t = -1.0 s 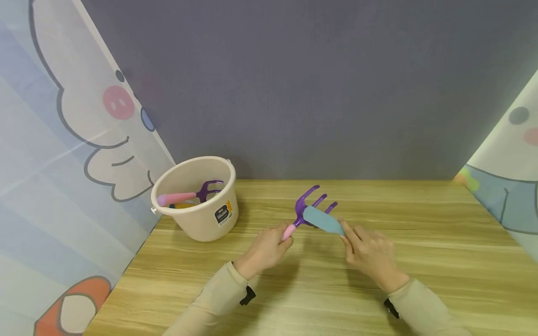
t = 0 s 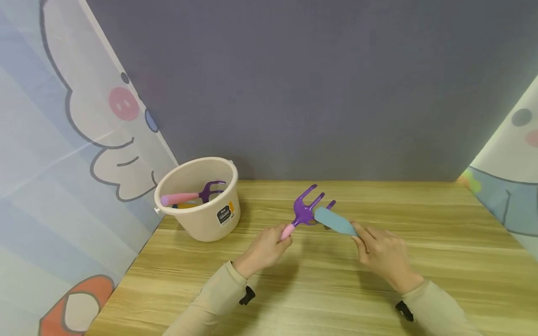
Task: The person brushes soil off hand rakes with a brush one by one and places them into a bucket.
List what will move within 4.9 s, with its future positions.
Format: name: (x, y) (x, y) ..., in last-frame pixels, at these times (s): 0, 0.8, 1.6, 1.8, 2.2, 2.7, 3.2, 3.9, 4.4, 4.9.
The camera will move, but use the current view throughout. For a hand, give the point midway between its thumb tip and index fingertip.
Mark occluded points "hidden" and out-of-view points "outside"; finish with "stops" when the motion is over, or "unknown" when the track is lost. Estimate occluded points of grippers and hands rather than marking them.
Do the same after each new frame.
purple hand rake with pink handle: (296, 222) (297, 223) (298, 226) (297, 227) (295, 226) (287, 217) (279, 210) (273, 217) (280, 214) (273, 216)
light blue cleaning brush: (351, 231) (342, 228) (344, 234) (348, 236) (357, 233) (375, 223) (368, 222) (364, 221) stops
left hand: (291, 244) (291, 245) (291, 248) (291, 247) (289, 248) (289, 240) (277, 230) (262, 242) (277, 236) (276, 240)
right hand: (357, 234) (349, 234) (351, 238) (356, 240) (366, 239) (381, 230) (374, 228) (370, 227) stops

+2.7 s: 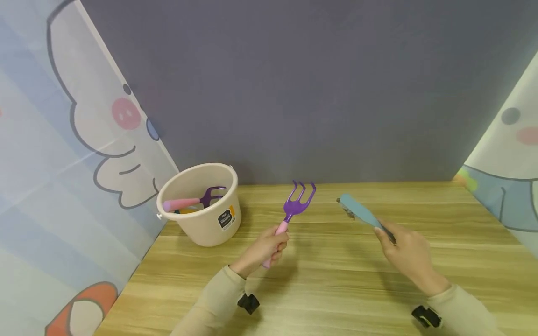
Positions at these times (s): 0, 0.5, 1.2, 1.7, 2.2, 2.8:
purple hand rake with pink handle: (287, 218) (279, 211) (273, 218) (280, 215) (274, 218) (210, 202)
light blue cleaning brush: (373, 222) (367, 221) (362, 220) (363, 220) stops
left hand: (289, 241) (277, 231) (263, 243) (278, 237) (277, 242) (210, 224)
right hand: (380, 229) (372, 227) (368, 226) (369, 227) (368, 229) (372, 230)

